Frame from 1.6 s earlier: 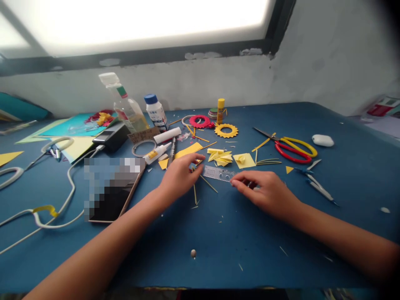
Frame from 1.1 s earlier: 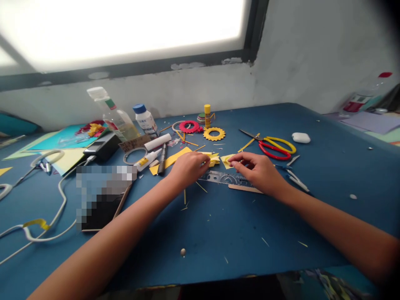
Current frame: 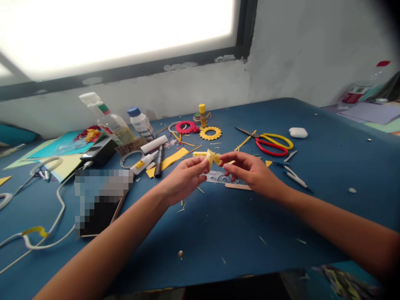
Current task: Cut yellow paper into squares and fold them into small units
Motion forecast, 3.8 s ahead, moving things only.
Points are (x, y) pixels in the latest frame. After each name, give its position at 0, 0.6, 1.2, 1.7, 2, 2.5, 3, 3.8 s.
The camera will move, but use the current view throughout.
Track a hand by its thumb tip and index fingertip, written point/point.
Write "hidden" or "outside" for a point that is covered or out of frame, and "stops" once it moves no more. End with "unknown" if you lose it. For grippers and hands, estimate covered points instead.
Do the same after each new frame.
folded yellow paper unit: (212, 158) (219, 181) (219, 180) (215, 177) stops
folded yellow paper unit: (224, 159) (224, 159) (224, 159) (224, 159) (223, 160) (209, 178) (208, 179) (216, 187)
left hand: (212, 161)/(215, 169) (220, 181)/(221, 192) (220, 184)/(219, 193) (186, 162)/(183, 163) (186, 162)/(187, 159) (207, 176)/(209, 172) (210, 183)/(212, 180) (214, 187)/(216, 179)
right hand: (223, 167)/(218, 162) (219, 177)/(221, 185) (218, 188)/(223, 186) (233, 157)/(232, 154) (226, 164)/(222, 160) (211, 174)/(212, 179) (210, 184)/(212, 183) (215, 182)/(215, 186)

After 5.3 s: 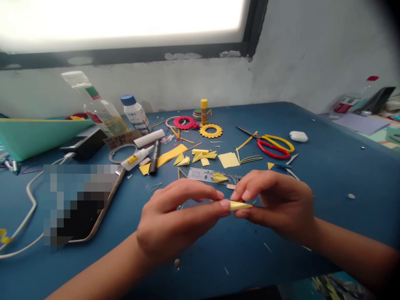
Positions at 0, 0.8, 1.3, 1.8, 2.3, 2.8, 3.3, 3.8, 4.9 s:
folded yellow paper unit: (239, 206) (225, 192) (223, 190) (224, 190) (223, 189) (224, 192) (222, 191) (228, 187) (211, 170)
left hand: (220, 209)/(235, 213) (222, 202)/(230, 191) (220, 198)/(222, 190) (217, 193)/(218, 190) (218, 195)/(220, 191) (222, 198)/(220, 186) (223, 199)/(221, 190) (228, 194)/(227, 193) (206, 177)/(205, 167)
right hand: (233, 215)/(242, 206) (227, 199)/(227, 190) (228, 196)/(222, 188) (227, 195)/(222, 192) (226, 195)/(224, 195) (227, 201)/(223, 197) (226, 198)/(222, 194) (227, 195)/(224, 193) (226, 187)/(221, 183)

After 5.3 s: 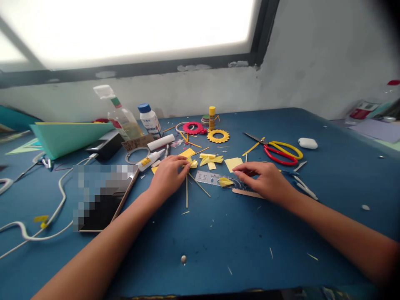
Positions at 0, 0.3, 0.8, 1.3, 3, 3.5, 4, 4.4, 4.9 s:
folded yellow paper unit: (226, 182) (226, 182) (226, 182) (226, 182) (226, 182) (224, 183) (224, 183) (226, 175) (215, 181)
small folded yellow paper piece: (219, 159) (219, 159) (218, 162) (214, 169) hidden hidden hidden hidden hidden
left hand: (190, 165)/(191, 165) (191, 166)/(191, 161) (203, 173)/(208, 170) (207, 176)/(210, 167) unknown
right hand: (237, 173)/(233, 174) (224, 166)/(218, 162) (224, 164)/(218, 161) (219, 166)/(215, 168) (214, 181)/(217, 178) (221, 179)/(221, 181) (224, 183)/(222, 184) (220, 180)/(221, 176) (220, 179)/(219, 179)

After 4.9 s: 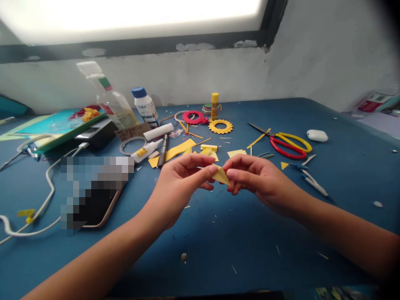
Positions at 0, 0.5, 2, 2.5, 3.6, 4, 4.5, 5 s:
folded yellow paper unit: (221, 175) (220, 176) (223, 174) (223, 175) (220, 180) (234, 184) (241, 187) (234, 182)
left hand: (221, 168)/(217, 162) (219, 169)/(218, 162) (222, 178)/(220, 162) (224, 178)/(217, 164) (222, 177)/(221, 170) (225, 187)/(225, 175) (224, 192)/(230, 183) (221, 188)/(220, 179)
right hand: (226, 172)/(224, 173) (224, 177)/(221, 179) (227, 185)/(224, 187) (223, 189)/(225, 184) (234, 190)/(225, 188) (233, 192)/(233, 176) (239, 193)/(237, 191) (242, 186)/(239, 184)

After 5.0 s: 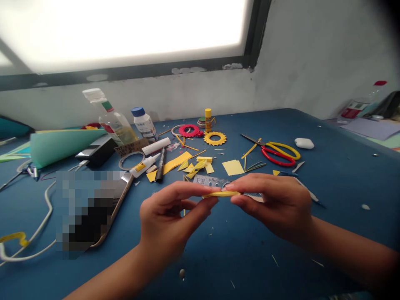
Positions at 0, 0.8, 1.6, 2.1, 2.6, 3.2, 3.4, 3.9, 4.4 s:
folded yellow paper unit: (223, 194) (218, 187) (216, 187) (221, 191) (217, 195) (222, 199) (222, 197) (218, 199) (194, 177)
left hand: (213, 200)/(211, 193) (208, 193)/(208, 188) (212, 190)/(209, 188) (212, 195)/(210, 190) (215, 202)/(222, 192) (218, 206)/(228, 201) (213, 201)/(224, 197) (217, 204)/(225, 194) (200, 181)/(203, 173)
right hand: (232, 198)/(228, 196) (234, 188)/(225, 191) (228, 191)/(229, 189) (226, 200)/(224, 190) (227, 195)/(224, 194) (226, 202)/(224, 204) (228, 201)/(224, 200) (228, 199)/(223, 197) (222, 182)/(221, 181)

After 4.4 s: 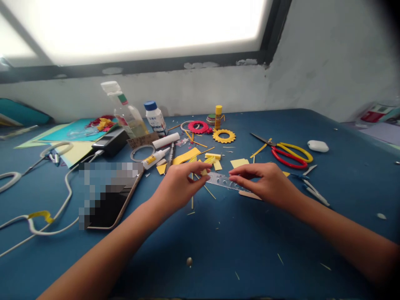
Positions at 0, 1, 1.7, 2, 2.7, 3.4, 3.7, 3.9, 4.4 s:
folded yellow paper unit: (203, 172) (190, 164) hidden hidden hidden hidden hidden hidden hidden
yellow paper square: (239, 163) (242, 167) (240, 166) (239, 168) (234, 191) (234, 194) (233, 191) (233, 193) (235, 205)
thin yellow-green paper strips: (200, 193) (194, 165) (176, 125) (188, 139) stops
left hand: (209, 176)/(212, 169) (194, 169)/(192, 159) (176, 131)/(174, 130) (224, 167)/(221, 161) (238, 195)/(235, 191) (240, 203)/(235, 195) (239, 201)/(234, 192) (237, 197)/(232, 191) (229, 192)/(230, 195)
right hand: (231, 179)/(229, 178) (238, 172)/(232, 162) (240, 167)/(236, 162) (236, 164)/(229, 156) (229, 185)/(231, 185) (230, 191)/(235, 189) (231, 188)/(231, 186) (230, 187)/(230, 188) (227, 196)/(224, 198)

